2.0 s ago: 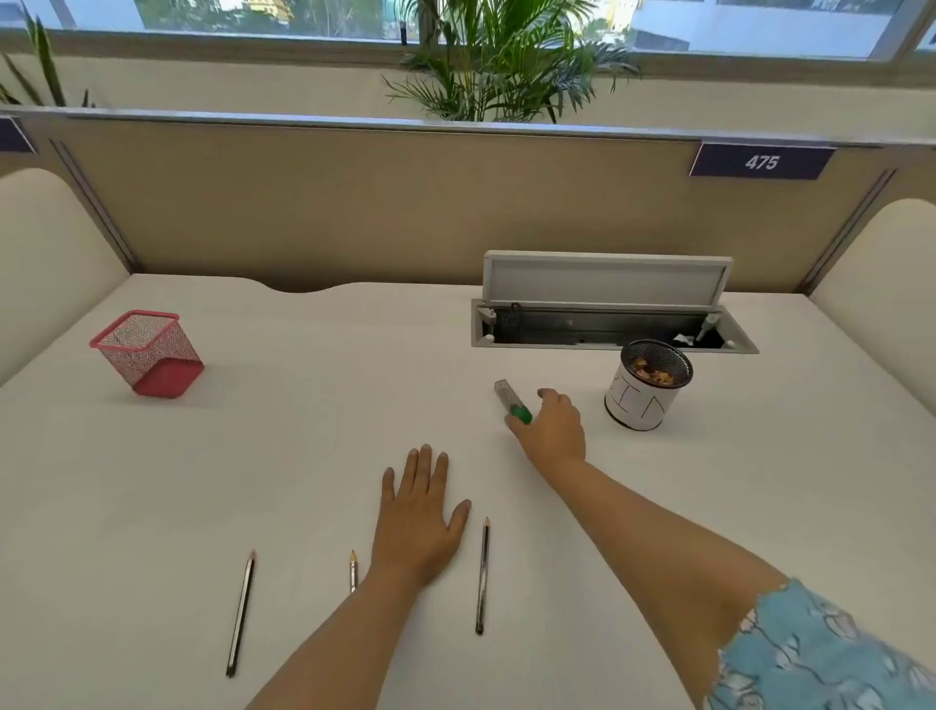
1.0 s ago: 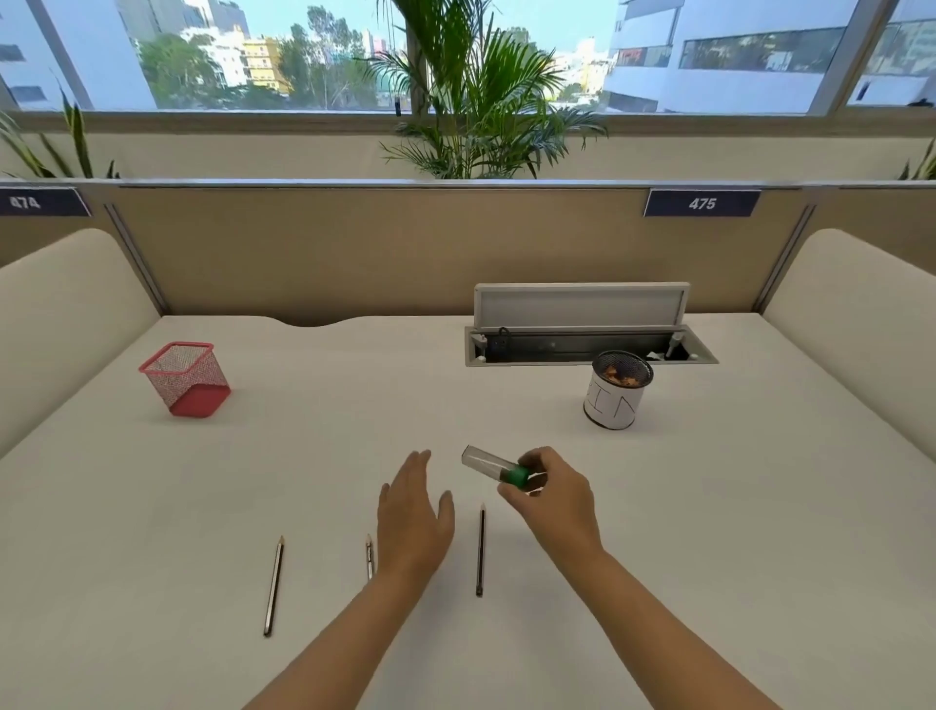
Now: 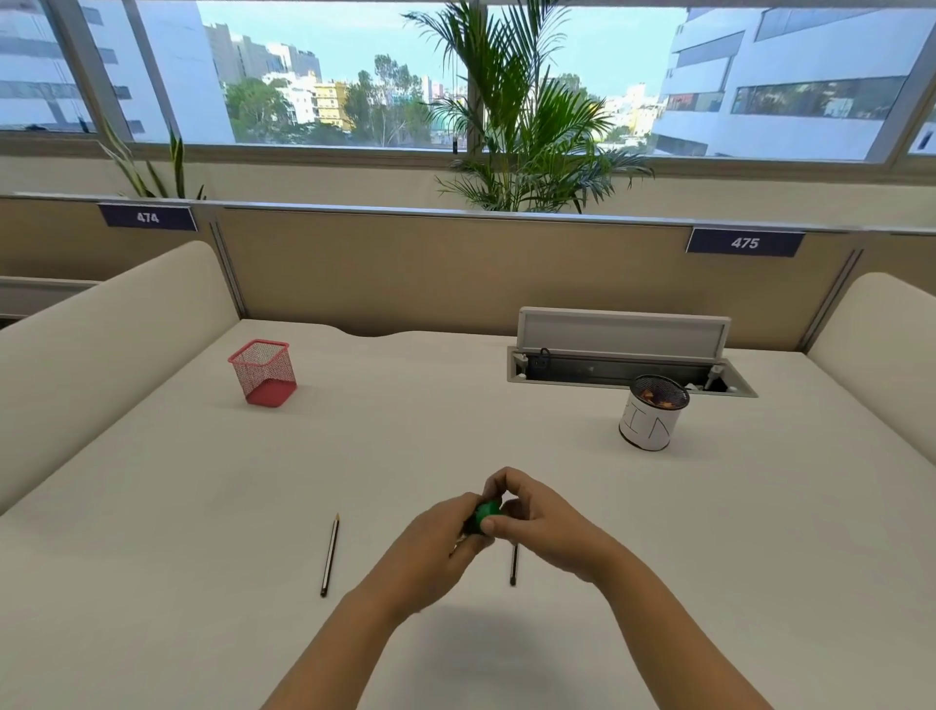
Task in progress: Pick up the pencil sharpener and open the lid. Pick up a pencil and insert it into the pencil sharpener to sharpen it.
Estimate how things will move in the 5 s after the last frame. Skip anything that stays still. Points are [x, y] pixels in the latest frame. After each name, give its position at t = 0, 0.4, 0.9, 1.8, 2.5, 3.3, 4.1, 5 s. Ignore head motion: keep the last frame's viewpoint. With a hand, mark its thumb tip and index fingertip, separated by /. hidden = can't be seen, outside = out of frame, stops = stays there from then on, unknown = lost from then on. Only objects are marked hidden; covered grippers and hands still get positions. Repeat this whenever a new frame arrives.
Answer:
green and clear pencil sharpener: [484, 514] [471, 496] [450, 505] [449, 493] [461, 492] [457, 468] [464, 456] [471, 466]
black and silver pencil: [515, 555] [515, 555] [515, 555] [520, 478] [530, 476] [507, 497] [506, 492] [505, 501]
left hand: [495, 523]/[497, 515] [480, 501]/[484, 496] [464, 534]/[451, 507] [458, 524]/[451, 498] [464, 512]/[465, 493] [462, 462]/[463, 462] [470, 442]/[476, 452] [479, 454]/[483, 461]
right hand: [479, 519]/[481, 503] [469, 500]/[485, 491] [465, 521]/[476, 478] [520, 475]/[518, 479] [522, 471]/[519, 467] [509, 505]/[506, 512] [505, 519]/[508, 526] [507, 498]/[503, 520]

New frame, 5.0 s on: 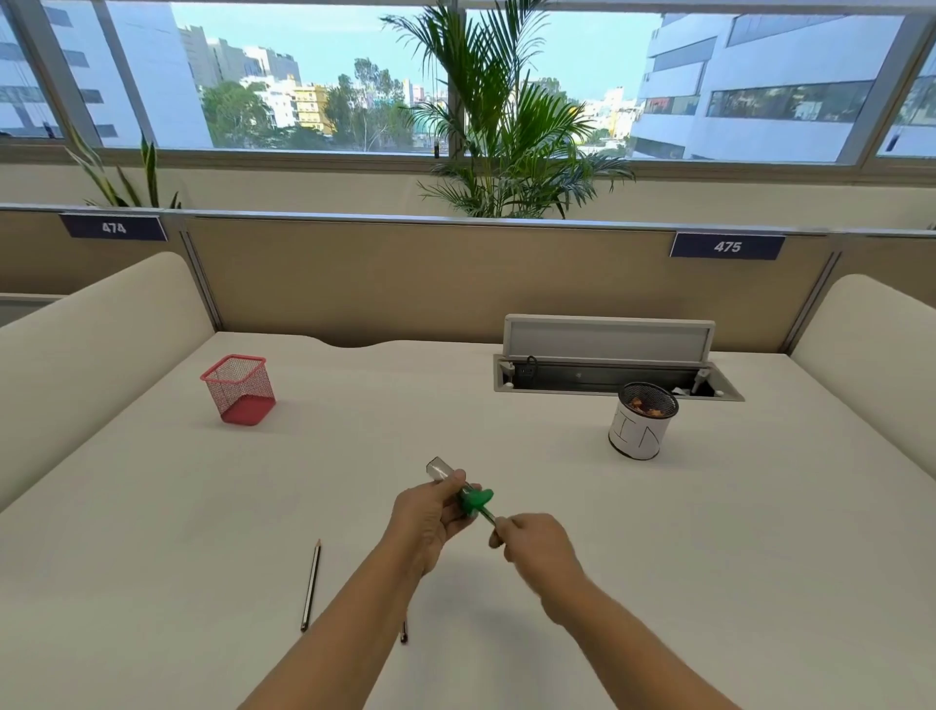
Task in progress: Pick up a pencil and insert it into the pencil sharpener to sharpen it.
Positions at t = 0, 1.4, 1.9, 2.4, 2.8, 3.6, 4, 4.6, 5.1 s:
green and clear pencil sharpener: [458, 487] [462, 478] [465, 483] [457, 482] [464, 489] [461, 493] [461, 494] [426, 489] [397, 517]
black and silver pencil: [494, 523] [496, 523] [498, 514] [498, 508] [494, 530] [502, 519] [492, 524] [527, 528] [555, 548]
left hand: [466, 474]/[471, 481] [469, 468]/[479, 472] [472, 472]/[481, 480] [468, 472]/[473, 483] [470, 478]/[480, 490] [471, 482]/[477, 493] [467, 485]/[475, 494] [433, 477]/[435, 488] [404, 508]/[406, 517]
right hand: [496, 520]/[492, 544] [501, 516]/[492, 532] [496, 522]/[489, 539] [494, 529]/[501, 532] [498, 515]/[475, 532] [488, 510]/[490, 520] [492, 520]/[486, 539] [522, 527]/[516, 533] [560, 547]/[553, 548]

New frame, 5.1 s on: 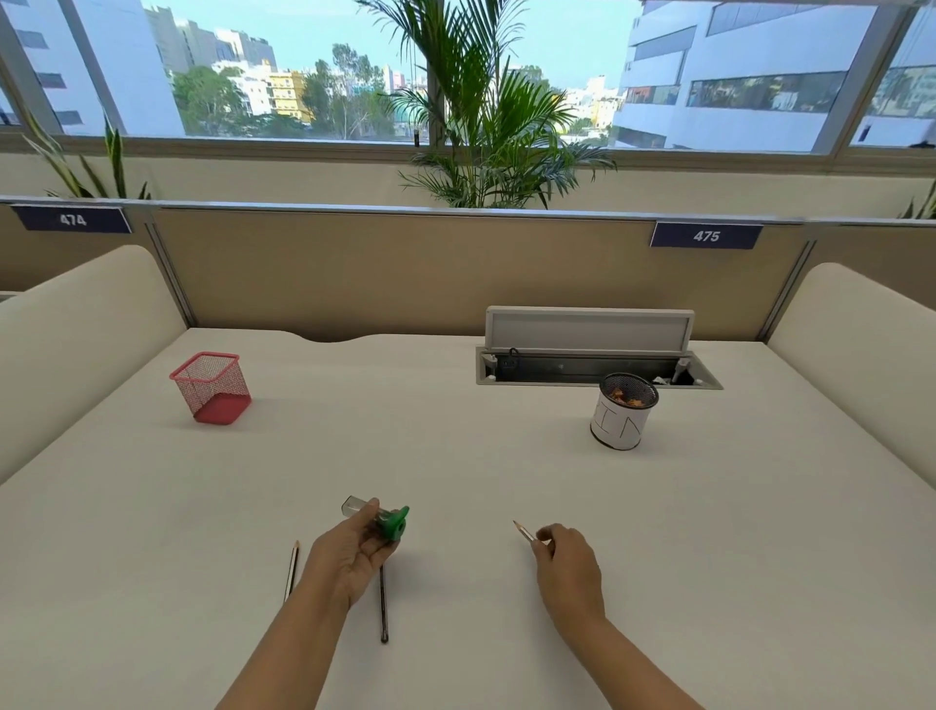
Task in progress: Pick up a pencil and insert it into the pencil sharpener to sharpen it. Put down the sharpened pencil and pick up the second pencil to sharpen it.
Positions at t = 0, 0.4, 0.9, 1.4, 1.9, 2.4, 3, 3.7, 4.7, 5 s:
green and clear pencil sharpener: [376, 515] [364, 520] [338, 530] [311, 543] [328, 540] [414, 513] [463, 510] [470, 493] [456, 489] [454, 493]
black and silver pencil: [383, 597] [383, 597] [383, 597] [342, 598] [358, 559] [450, 556] [509, 546] [510, 515] [504, 537] [503, 529]
left hand: [383, 507]/[385, 515] [370, 508]/[373, 516] [345, 516]/[347, 525] [318, 527]/[321, 536] [336, 527]/[337, 536] [420, 501]/[424, 512] [474, 501]/[476, 510] [478, 485]/[480, 494] [464, 478]/[468, 486] [464, 482]/[468, 493]
right hand: [541, 540]/[535, 541] [543, 546]/[540, 558] [536, 544]/[540, 539] [365, 583]/[392, 563] [413, 547]/[416, 552] [478, 536]/[469, 523] [504, 559]/[507, 566] [510, 528]/[510, 553] [489, 511]/[473, 548] [484, 560]/[493, 574]

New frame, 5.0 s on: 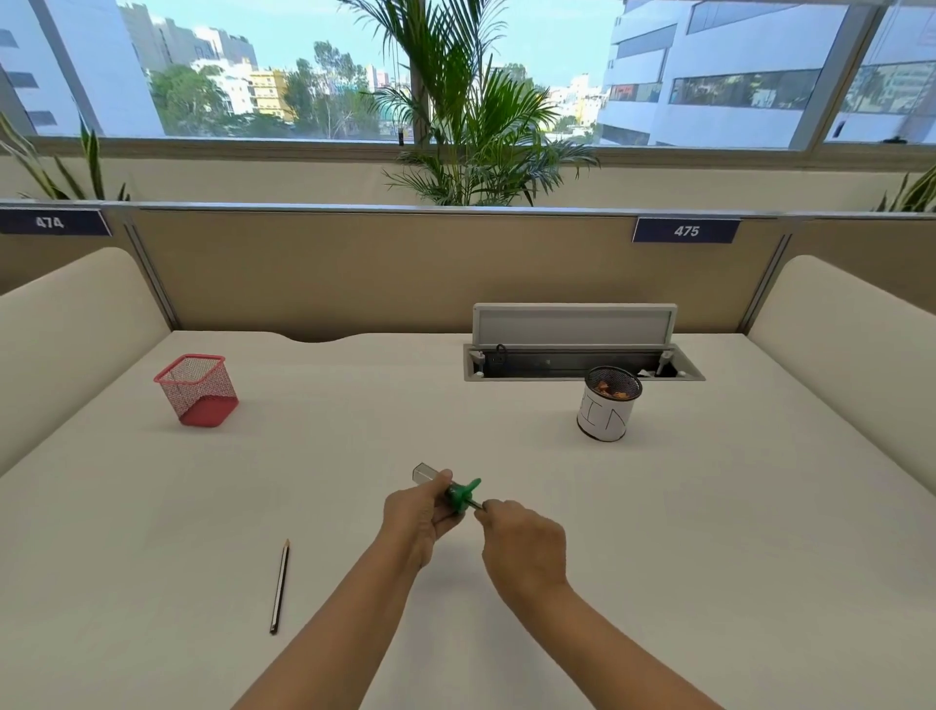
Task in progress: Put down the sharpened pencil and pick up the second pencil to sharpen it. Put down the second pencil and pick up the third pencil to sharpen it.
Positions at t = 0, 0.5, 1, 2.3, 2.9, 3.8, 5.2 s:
green and clear pencil sharpener: [443, 487] [433, 489] [434, 486] [439, 484] [410, 483] [388, 532] [228, 542]
black and silver pencil: [481, 508] [479, 520] [479, 511] [479, 508] [496, 520] [504, 544] [511, 561]
left hand: [453, 476]/[457, 486] [443, 478]/[445, 488] [444, 476]/[447, 488] [447, 475]/[450, 486] [417, 473]/[417, 482] [395, 522]/[396, 529] [241, 533]/[239, 540]
right hand: [473, 552]/[483, 565] [468, 527]/[480, 527] [464, 503]/[467, 511] [473, 498]/[483, 511] [496, 515]/[487, 536] [507, 535]/[508, 536] [271, 568]/[304, 557]

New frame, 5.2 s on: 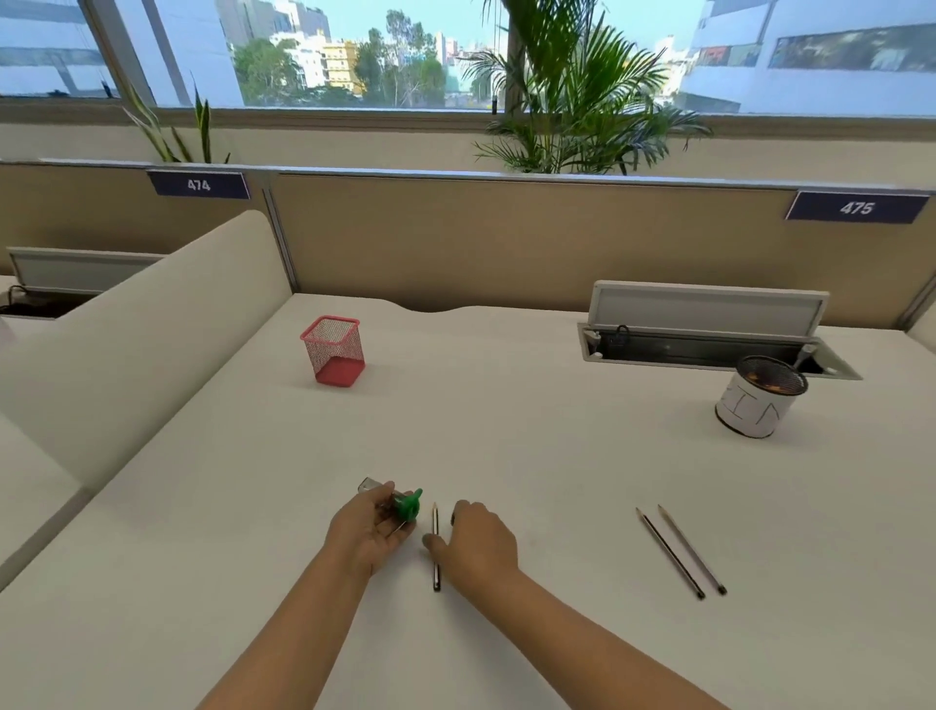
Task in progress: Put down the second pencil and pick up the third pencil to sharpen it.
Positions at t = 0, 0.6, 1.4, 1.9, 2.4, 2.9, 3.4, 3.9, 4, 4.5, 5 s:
green and clear pencil sharpener: [390, 498] [427, 482] [519, 490] [482, 485] [462, 473] [454, 465] [452, 464] [461, 457] [457, 457] [459, 456] [467, 464]
black and silver pencil: [436, 547] [510, 498] [579, 516] [516, 532] [493, 520] [492, 485] [493, 494] [500, 500] [496, 485] [492, 498] [501, 500]
left hand: [400, 491]/[401, 497] [438, 475]/[437, 482] [529, 481]/[532, 492] [488, 477]/[494, 484] [468, 464]/[473, 469] [461, 454]/[464, 463] [460, 455]/[463, 462] [466, 448]/[471, 454] [464, 448]/[468, 454] [466, 447]/[470, 453] [473, 455]/[479, 462]
right hand: [430, 528]/[454, 521] [517, 496]/[518, 502] [574, 506]/[576, 506] [518, 521]/[511, 540] [491, 507]/[485, 530] [492, 516]/[503, 520] [486, 482]/[494, 496] [500, 484]/[482, 503] [492, 475]/[493, 499] [493, 482]/[477, 498] [501, 493]/[490, 504]

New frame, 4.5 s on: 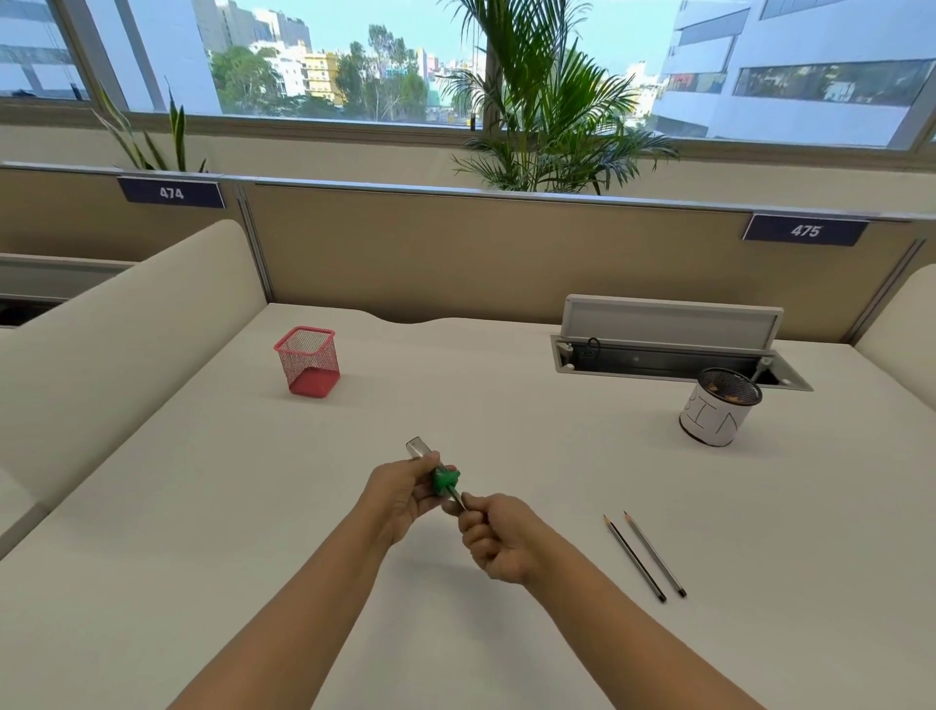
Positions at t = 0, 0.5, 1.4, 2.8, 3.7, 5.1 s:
green and clear pencil sharpener: [433, 467] [440, 475] [442, 475] [425, 478] [449, 481] [446, 482]
black and silver pencil: [464, 508] [472, 509] [481, 501] [498, 517] [484, 519] [487, 516]
left hand: [440, 458]/[443, 464] [446, 466]/[452, 472] [451, 465]/[452, 476] [431, 467]/[432, 478] [459, 474]/[460, 481] [454, 473]/[456, 485]
right hand: [466, 492]/[449, 508] [474, 503]/[462, 514] [466, 491]/[472, 502] [497, 515]/[484, 522] [481, 505]/[469, 514] [478, 500]/[484, 514]

